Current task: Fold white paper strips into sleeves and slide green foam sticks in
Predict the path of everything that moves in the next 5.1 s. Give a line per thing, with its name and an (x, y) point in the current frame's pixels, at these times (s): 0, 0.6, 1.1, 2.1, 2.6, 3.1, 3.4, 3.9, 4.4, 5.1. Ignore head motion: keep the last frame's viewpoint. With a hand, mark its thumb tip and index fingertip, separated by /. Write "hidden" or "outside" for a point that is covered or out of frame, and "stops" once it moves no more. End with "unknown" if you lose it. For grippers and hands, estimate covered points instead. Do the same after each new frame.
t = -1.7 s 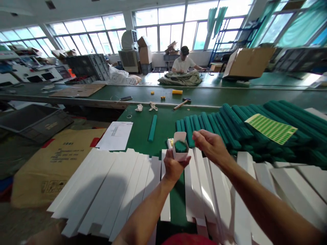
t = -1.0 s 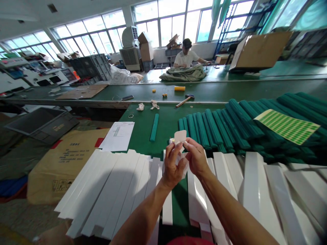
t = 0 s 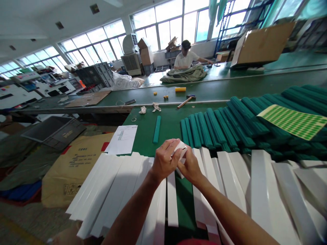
long white paper sleeve: (180, 157) (177, 149) (177, 148) (172, 158) (171, 158) (170, 157) (169, 156) (166, 155) (174, 154) (173, 155)
left hand: (179, 150)/(182, 140) (178, 148)/(180, 139) (175, 147)/(177, 137) (167, 152)/(171, 141) (167, 165)/(171, 152) (164, 164)/(169, 151) (162, 163)/(166, 149) (166, 154)/(167, 142) (182, 151)/(173, 135) (181, 157)/(181, 143)
right hand: (176, 158)/(180, 144) (173, 157)/(175, 143) (171, 158)/(172, 144) (170, 164)/(170, 148) unknown

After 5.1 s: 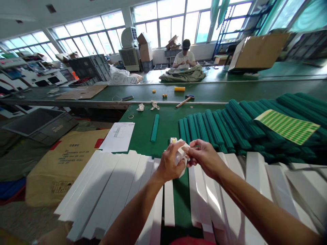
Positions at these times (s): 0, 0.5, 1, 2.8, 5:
long white paper sleeve: (181, 157) (185, 158) (180, 191) (184, 196) (184, 196)
long white paper sleeve: hidden hidden (195, 176) (217, 171) (198, 132)
left hand: (183, 158)/(185, 143) (185, 148)/(177, 132) (156, 149)/(152, 145) (223, 175)/(212, 148) (209, 142)/(195, 129)
right hand: (184, 147)/(190, 147) (178, 166)/(186, 163) (175, 184)/(180, 180) (193, 152)/(191, 158) unknown

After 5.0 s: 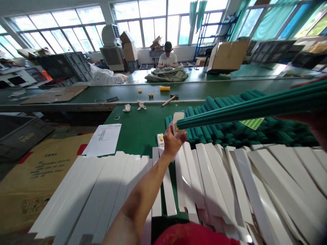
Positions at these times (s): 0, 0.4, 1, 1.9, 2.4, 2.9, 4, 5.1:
long white paper sleeve: (178, 127) (182, 139) (175, 137) (173, 142) (172, 143) (173, 145) (171, 144) (160, 158)
bundle of green sticks: hidden (203, 105) (175, 133) hidden hidden hidden hidden hidden
left hand: (187, 134)/(176, 124) (188, 141)/(177, 128) (182, 142)/(170, 128) (175, 138)/(173, 128) (172, 132)/(174, 125) (173, 135)/(175, 125) (172, 135)/(176, 126) (154, 160)/(158, 149)

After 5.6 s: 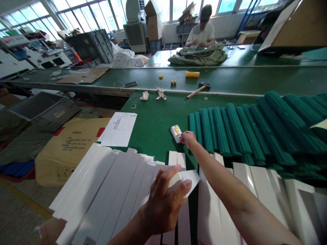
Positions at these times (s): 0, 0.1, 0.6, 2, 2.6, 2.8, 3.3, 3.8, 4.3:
long white paper sleeve: (183, 182) (183, 181) (186, 178) (225, 170) (209, 167) (205, 159) (197, 197) (191, 208) (190, 204)
left hand: (178, 195)/(188, 184) (178, 195)/(188, 183) (182, 190)/(190, 175) (241, 187)/(248, 167) (237, 190)/(241, 169) (225, 166)/(230, 153) (197, 160)/(191, 146) (199, 190)/(197, 179) (264, 227)/(268, 211)
right hand: (180, 132)/(180, 134) (180, 132)/(180, 134) (180, 137)/(179, 139) (256, 190)/(254, 181) (218, 177)/(221, 174) (198, 175)/(208, 169) (192, 188)/(201, 187) (242, 214)/(240, 204) outside

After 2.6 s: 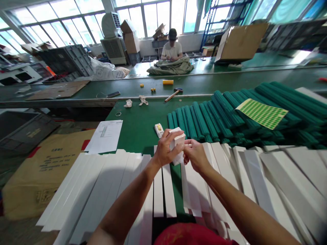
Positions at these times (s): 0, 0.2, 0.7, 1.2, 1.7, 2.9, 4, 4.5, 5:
long white paper sleeve: (177, 145) (177, 142) (178, 175) (175, 186) stops
long white paper sleeve: hidden hidden hidden (190, 174) (190, 174) (158, 120) (153, 143) (166, 135) (184, 149)
left hand: (183, 146)/(185, 134) (181, 137)/(181, 128) (172, 144)/(167, 135) (176, 167)/(175, 160) (213, 174)/(214, 164) (165, 128)/(154, 116) (159, 141)/(152, 138) (172, 143)/(163, 134) (183, 156)/(174, 141)
right hand: (178, 145)/(183, 145) (172, 153)/(179, 148) (172, 167)/(179, 165) (203, 173)/(203, 168) (263, 186)/(267, 179) (170, 136)/(172, 138) (172, 131)/(168, 130) unknown

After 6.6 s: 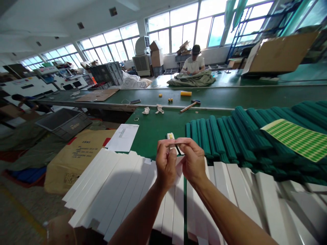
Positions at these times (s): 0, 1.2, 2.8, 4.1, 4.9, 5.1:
long white paper sleeve: (177, 162) (172, 156) (168, 149) (164, 149) (177, 153) (178, 155)
left hand: (173, 149)/(173, 142) (168, 154)/(173, 141) (163, 155)/(168, 142) (161, 142)/(166, 132) (181, 155)/(167, 136) (181, 158)/(175, 142)
right hand: (182, 145)/(178, 144) (168, 162)/(171, 144) unknown

